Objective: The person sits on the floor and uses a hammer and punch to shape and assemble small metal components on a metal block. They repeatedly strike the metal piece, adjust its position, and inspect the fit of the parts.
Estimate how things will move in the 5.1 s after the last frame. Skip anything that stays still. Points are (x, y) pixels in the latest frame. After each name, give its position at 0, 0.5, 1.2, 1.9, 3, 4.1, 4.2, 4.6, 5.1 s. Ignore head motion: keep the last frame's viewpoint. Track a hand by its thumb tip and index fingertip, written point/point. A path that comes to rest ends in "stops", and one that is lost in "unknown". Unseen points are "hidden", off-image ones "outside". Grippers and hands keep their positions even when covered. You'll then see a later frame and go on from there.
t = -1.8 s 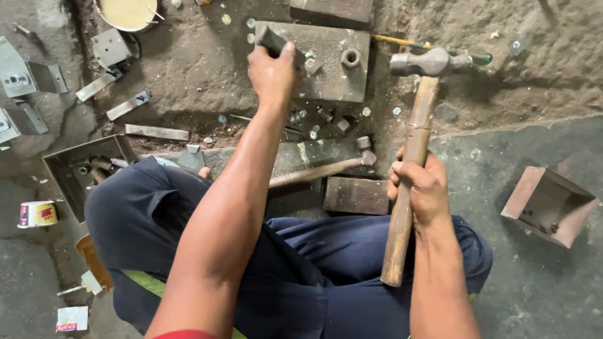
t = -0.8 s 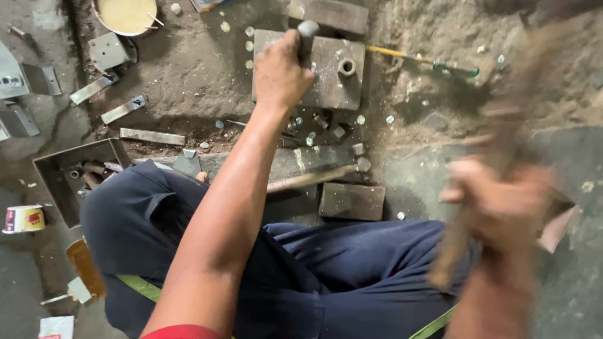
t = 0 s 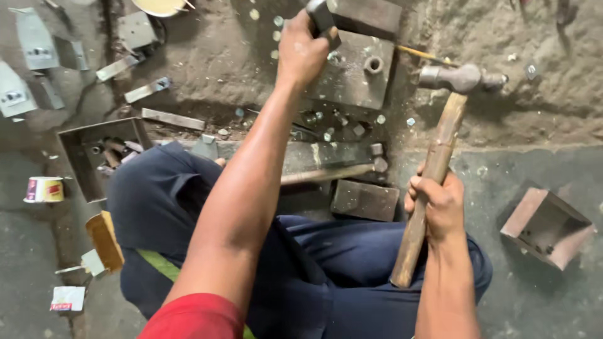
large ball-peen hammer with wooden handle: (440, 153) (444, 153) (448, 159) (500, 137) (438, 146) (443, 139) (446, 141) (454, 141) (451, 139)
dark steel punch: (323, 21) (328, 26) (334, 27) (345, 48) (327, 22) (326, 32) (326, 23) stops
left hand: (332, 32)/(323, 25) (336, 40)/(327, 35) (331, 45)/(333, 31) (334, 68)/(333, 53) (336, 34)/(326, 30) (331, 45)/(320, 33) (336, 33)/(325, 23) (333, 34)/(320, 30) (332, 35)/(320, 34)
right hand: (418, 180)/(418, 174) (422, 178)/(422, 171) (424, 184)/(425, 178) (409, 139)/(416, 134) (419, 169)/(419, 164) (418, 175)/(421, 170) (423, 169)/(425, 163) (430, 168)/(432, 162) (428, 169)/(430, 161)

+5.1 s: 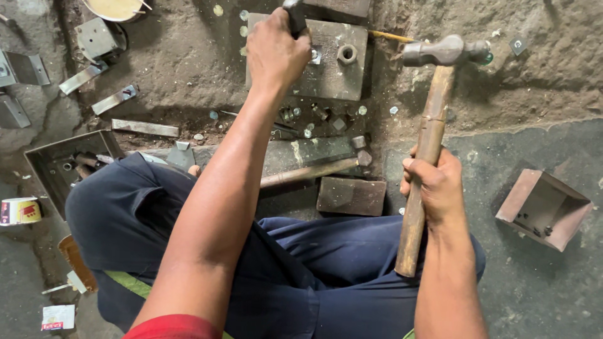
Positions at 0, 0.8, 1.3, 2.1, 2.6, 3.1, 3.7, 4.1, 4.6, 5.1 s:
large ball-peen hammer with wooden handle: (432, 130) (388, 106) (426, 124) (421, 127) (421, 125) (562, 148) (422, 133) (420, 129) (421, 127) (512, 114)
dark steel punch: (296, 17) (310, 32) (291, 9) (296, 17) (302, 16) (316, 31) (290, 18) (294, 13) (303, 16) (323, 33)
left hand: (302, 30)/(291, 29) (307, 53)/(302, 42) (302, 22)/(293, 20) (308, 30)/(301, 32) (312, 30)/(303, 31) (310, 47)/(305, 43) (302, 28)/(291, 27) (306, 24)/(301, 24) (310, 29)/(302, 33) (312, 51)/(310, 42)
right hand: (410, 162)/(412, 153) (375, 132)/(381, 123) (403, 156)/(404, 148) (399, 155)/(401, 148) (398, 156)/(399, 147) (467, 132)/(476, 121) (400, 162)/(402, 155) (400, 159)/(400, 152) (398, 158)/(400, 149) (409, 120)/(412, 119)

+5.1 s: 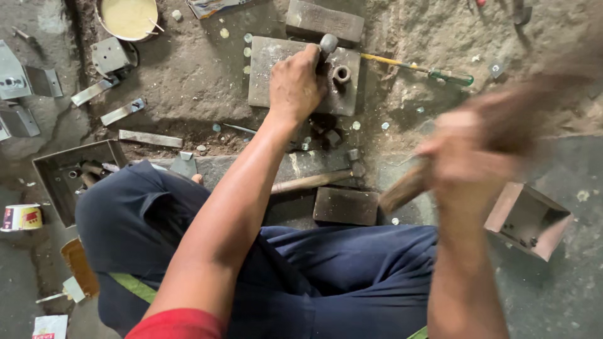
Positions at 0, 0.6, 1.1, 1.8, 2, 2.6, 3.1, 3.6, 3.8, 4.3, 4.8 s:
large ball-peen hammer with wooden handle: (499, 122) (411, 163) (411, 160) (409, 160) (409, 159) (406, 161) (383, 169) (383, 169) (383, 169) (377, 166) (399, 127)
dark steel punch: (325, 52) (310, 97) (321, 157) stops
small square metal plate with stud: (322, 73) (322, 73) (301, 71) hidden hidden hidden (346, 165) (325, 143) (324, 133) (280, 71) (281, 66)
left hand: (315, 67)/(313, 60) (323, 111)/(314, 103) (305, 68)/(296, 70) (243, 63)/(238, 63) (250, 69)/(240, 66) (251, 72)/(244, 68) (347, 155)/(345, 156) (326, 130)/(322, 135) (322, 121)/(321, 128) (274, 67)/(276, 72) (266, 70)/(268, 74)
right hand: (405, 129)/(408, 128) (403, 157)/(400, 159) (406, 154)/(402, 156) (403, 151)/(401, 153) (402, 151)/(400, 152) (401, 150)/(397, 152) (338, 181)/(355, 141) (377, 145)/(379, 136) (385, 142)/(388, 137) (372, 151)/(385, 147) (382, 153)/(427, 101)

